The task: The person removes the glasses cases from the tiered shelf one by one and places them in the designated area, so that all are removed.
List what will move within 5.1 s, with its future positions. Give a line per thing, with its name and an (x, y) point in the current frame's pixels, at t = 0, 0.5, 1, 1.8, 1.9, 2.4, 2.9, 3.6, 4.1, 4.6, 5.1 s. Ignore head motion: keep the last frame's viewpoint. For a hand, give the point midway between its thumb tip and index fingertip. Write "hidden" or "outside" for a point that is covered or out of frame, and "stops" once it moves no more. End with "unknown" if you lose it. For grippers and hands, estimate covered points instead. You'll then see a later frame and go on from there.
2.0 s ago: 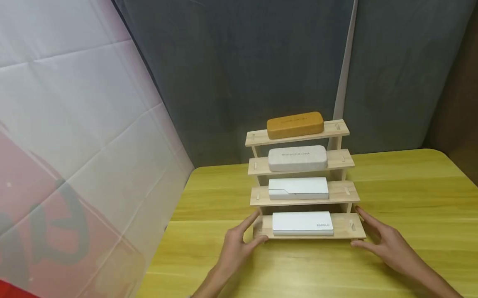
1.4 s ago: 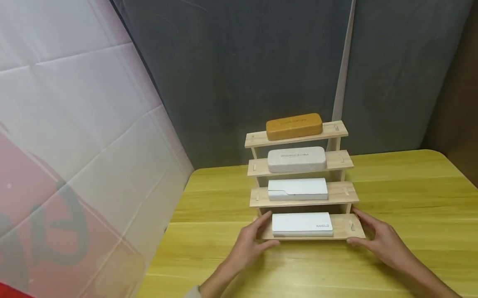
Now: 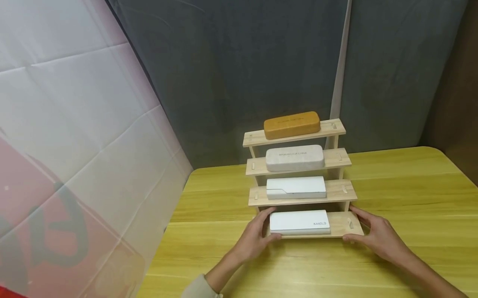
white glasses case with corner logo: (300, 222) (300, 223) (300, 223) (287, 215) (283, 212) (263, 195) (249, 191) (235, 193) (229, 193) (224, 189) (226, 181)
left hand: (269, 219) (270, 221) (269, 222) (254, 213) (250, 211) (232, 196) (219, 193) (207, 195) (201, 195) (197, 191) (201, 184)

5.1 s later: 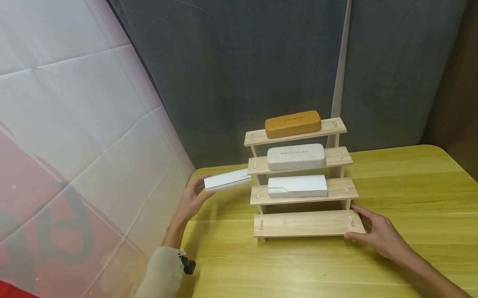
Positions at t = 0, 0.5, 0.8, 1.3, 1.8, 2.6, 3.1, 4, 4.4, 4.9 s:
right hand: (335, 219) (335, 219) (335, 219) (335, 219) (335, 219) (336, 215) (340, 201) (339, 186) (333, 182) (330, 181)

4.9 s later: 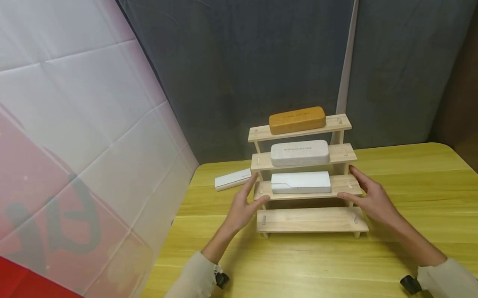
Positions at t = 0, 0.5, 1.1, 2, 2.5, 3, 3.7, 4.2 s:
left hand: (252, 183) (256, 185) (263, 187) (267, 180) stops

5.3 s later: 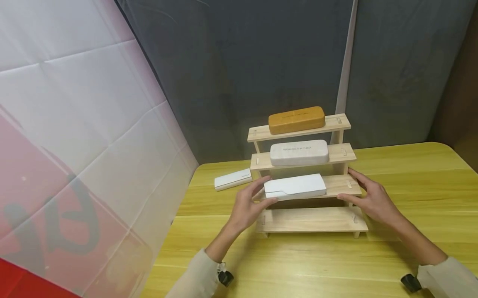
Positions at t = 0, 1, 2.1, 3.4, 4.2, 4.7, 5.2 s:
white glasses case with curved flap: (295, 187) (288, 189) (268, 186) (235, 192) (228, 189) stops
left hand: (264, 188) (255, 189) (237, 188) (206, 195) (200, 192) (203, 191) (208, 192)

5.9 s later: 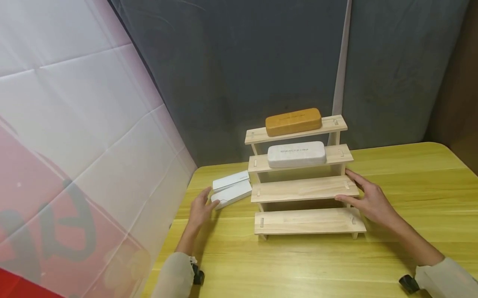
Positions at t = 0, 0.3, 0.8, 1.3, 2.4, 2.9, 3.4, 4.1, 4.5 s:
white glasses case with corner logo: (230, 180) (230, 180) (230, 180) (231, 178) (231, 170) stops
white glasses case with curved flap: (232, 195) (231, 194) (232, 192) (232, 189) (230, 181) stops
left hand: (205, 193) (211, 201) (211, 196) (211, 193) (209, 185) (206, 182) (203, 172) (210, 157) (224, 153)
right hand: (329, 182) (329, 181) (329, 182) (329, 182) (329, 182) (329, 182) (330, 181) (332, 162) (332, 153)

